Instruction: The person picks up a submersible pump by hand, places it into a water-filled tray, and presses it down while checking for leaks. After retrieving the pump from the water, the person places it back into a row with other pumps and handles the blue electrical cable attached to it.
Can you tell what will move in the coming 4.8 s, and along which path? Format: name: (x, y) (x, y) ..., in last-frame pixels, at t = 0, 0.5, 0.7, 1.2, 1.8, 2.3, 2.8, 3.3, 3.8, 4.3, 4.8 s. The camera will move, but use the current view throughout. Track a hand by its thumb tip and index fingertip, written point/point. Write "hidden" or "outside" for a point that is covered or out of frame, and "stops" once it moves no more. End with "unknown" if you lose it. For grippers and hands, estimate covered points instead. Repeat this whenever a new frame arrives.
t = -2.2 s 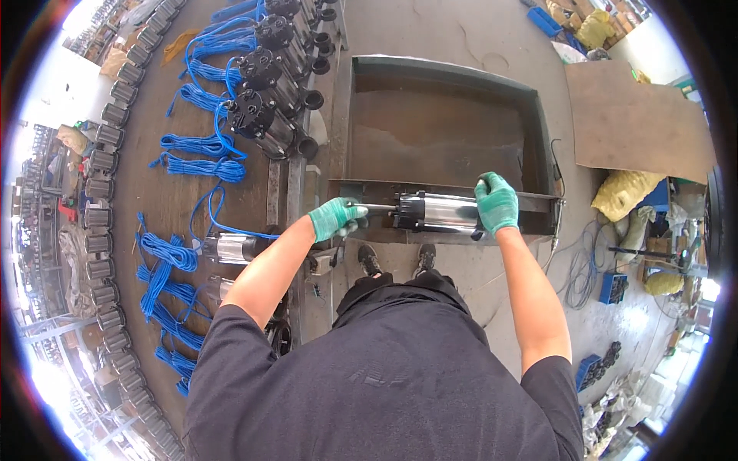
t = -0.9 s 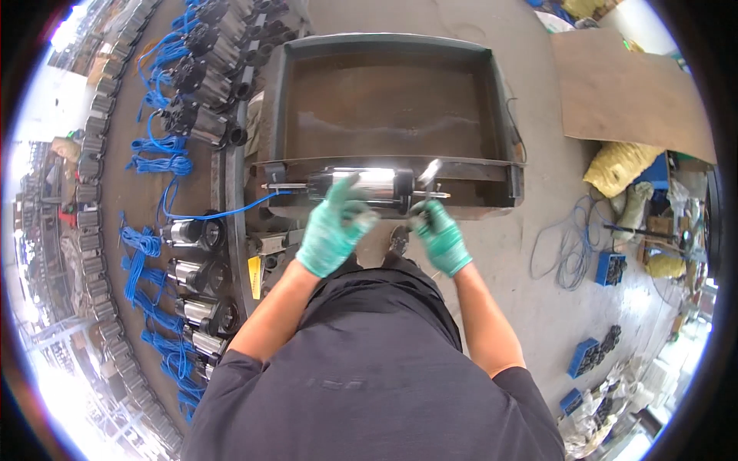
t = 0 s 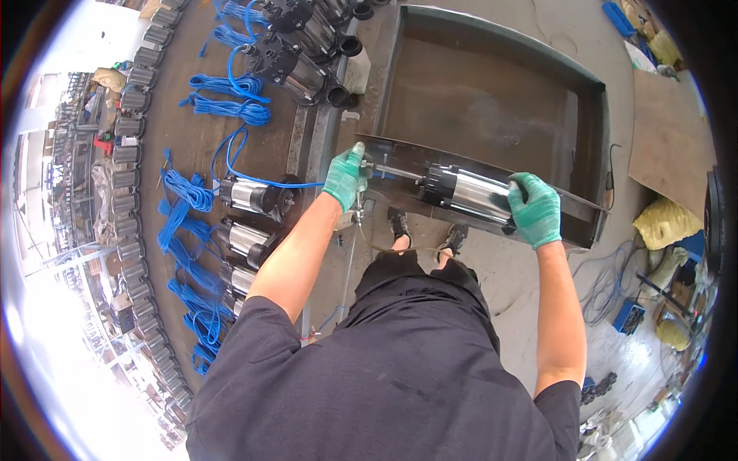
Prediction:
steel and black submersible pump: (475, 194) (476, 196) (476, 196) (475, 197) (474, 195) (475, 193) (475, 193) (476, 195) (532, 177) (510, 129) (481, 121)
chrome ratchet wrench: hidden hidden hidden hidden hidden (545, 253) (593, 230) (604, 237) hidden hidden hidden
air hose with metal nozzle: (359, 207) (356, 208) (352, 209) (346, 214) (347, 205) (430, 222) (517, 241) (587, 258) stops
left hand: (360, 142)/(365, 155) (365, 145)/(370, 161) (365, 146)/(370, 162) (371, 146)/(372, 162) (360, 146)/(363, 159) (555, 235)/(556, 220) (389, 199)/(382, 182) (333, 195)/(327, 178) (311, 151)/(298, 154) (429, 118)/(418, 121) (424, 112)/(410, 125)
right hand: (513, 184)/(514, 178) (517, 183)/(517, 178) (517, 183)/(516, 180) (517, 186)/(517, 181) (512, 187)/(514, 180) (513, 268)/(522, 257) (583, 245)/(588, 246) (526, 210)/(533, 194) (587, 184)/(581, 179) (539, 127)/(541, 119) (510, 121)/(514, 106)

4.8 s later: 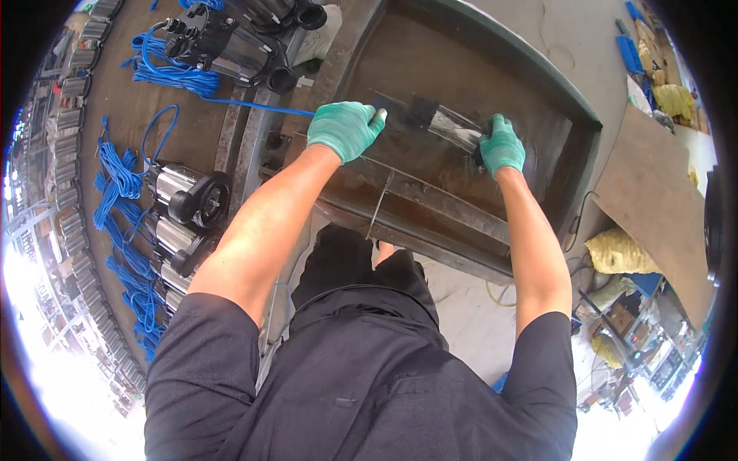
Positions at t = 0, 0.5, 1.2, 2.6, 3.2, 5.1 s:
left hand: (385, 112)/(366, 122) (377, 109)/(358, 120) (369, 107)/(348, 118) stops
right hand: (486, 136)/(494, 120) (540, 201)/(542, 191) (552, 203)/(550, 208) (550, 204)/(547, 210) unknown

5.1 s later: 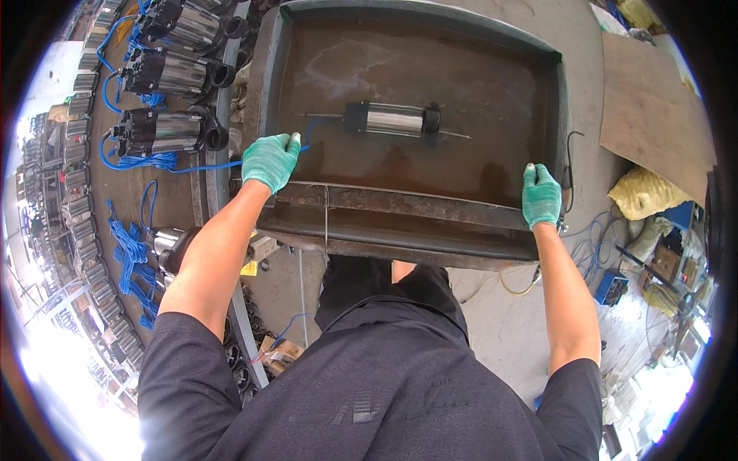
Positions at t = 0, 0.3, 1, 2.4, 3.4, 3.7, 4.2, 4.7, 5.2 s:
steel and black submersible pump: (393, 119) (393, 119) (393, 119) (393, 119) (393, 134) stops

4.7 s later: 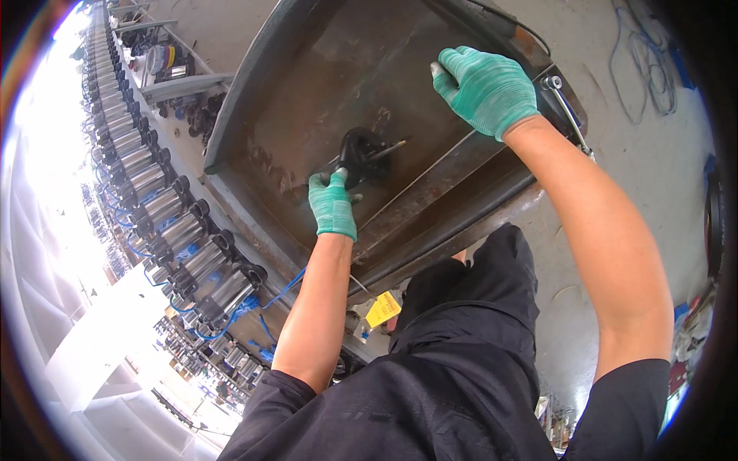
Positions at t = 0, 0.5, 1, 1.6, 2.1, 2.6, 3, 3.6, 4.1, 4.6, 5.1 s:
steel and black submersible pump: (357, 158) (361, 160) (362, 159) (362, 172) (338, 174) (328, 167) (323, 167) (337, 167) (339, 150) (343, 152) (358, 145)
left hand: (341, 167)/(333, 172) (344, 169)/(338, 174) (345, 169)/(341, 174) (342, 161)/(341, 174) (332, 188)/(338, 191) (326, 189)/(328, 193) (320, 187)/(324, 190) (321, 170)/(322, 172) (320, 146)/(321, 155) (321, 152)/(322, 160) (341, 145)/(340, 150)

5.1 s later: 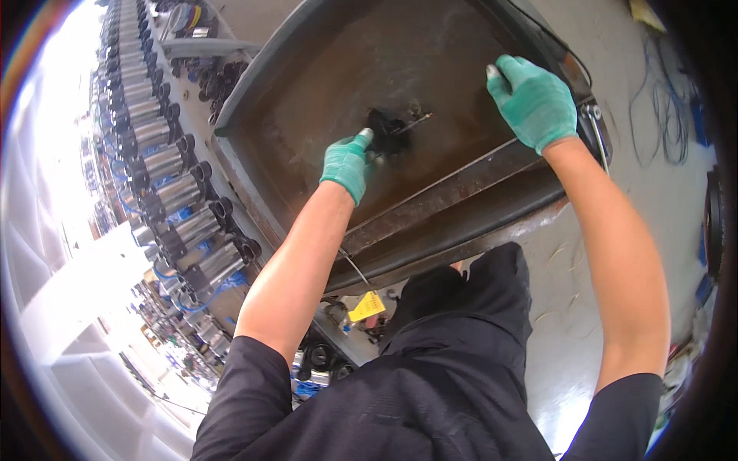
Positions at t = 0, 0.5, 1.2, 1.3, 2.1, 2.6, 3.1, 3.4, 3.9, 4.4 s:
steel and black submersible pump: (385, 134) (362, 158) stops
coiled blue power cable: hidden (228, 285) (228, 285) (228, 285) (231, 270) (224, 294) (302, 337) (271, 338) (277, 361) (280, 362)
black test socket with wires: hidden hidden hidden hidden (411, 375) (413, 377) (364, 422) (351, 414) (346, 406) (341, 403)
left hand: (372, 130)/(369, 135) (323, 223)/(329, 209) (356, 369)/(351, 365) (351, 376)/(346, 373) (407, 370)/(409, 375) (411, 374)/(411, 375) (360, 427)/(362, 415) (349, 417)/(350, 410) (342, 405)/(338, 404) (340, 400)/(334, 403)
right hand: (494, 69)/(507, 75) (503, 70)/(517, 77) (451, 95)/(455, 88) (400, 145)/(400, 137) (246, 264)/(234, 254) (234, 295)/(219, 293) (271, 336)/(274, 342) (328, 376)/(324, 375) (321, 392)/(319, 391) (319, 400)/(317, 397)

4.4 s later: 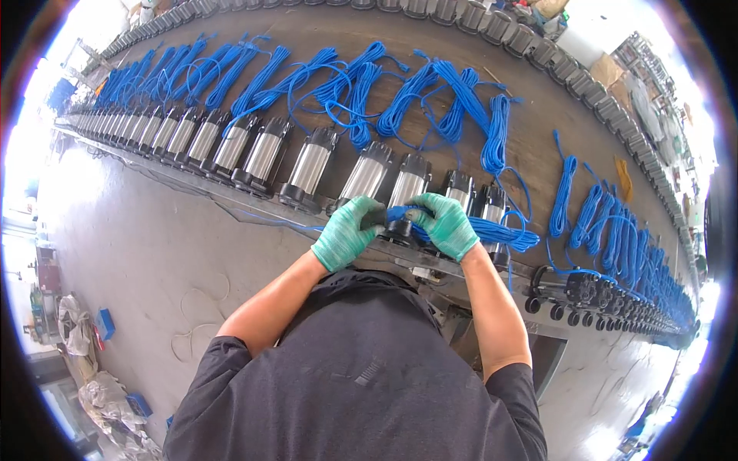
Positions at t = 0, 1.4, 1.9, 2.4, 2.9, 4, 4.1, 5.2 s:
steel and black submersible pump: (479, 381) (479, 381) (470, 381) (465, 375) (467, 382) stops
black test socket with wires: (374, 218) (366, 176) (364, 169) (365, 178) (378, 185) stops
left hand: (381, 229)/(381, 206) (378, 177)/(376, 168) (377, 171)/(375, 171) (380, 180)/(375, 178) (390, 187)/(385, 185) stops
right hand: (409, 213)/(411, 202) (493, 285)/(500, 280) (460, 400)/(469, 403) (457, 399)/(462, 401) (462, 403)/(465, 406) (459, 408)/(462, 406) (459, 408)/(462, 406) (464, 403)/(466, 402)

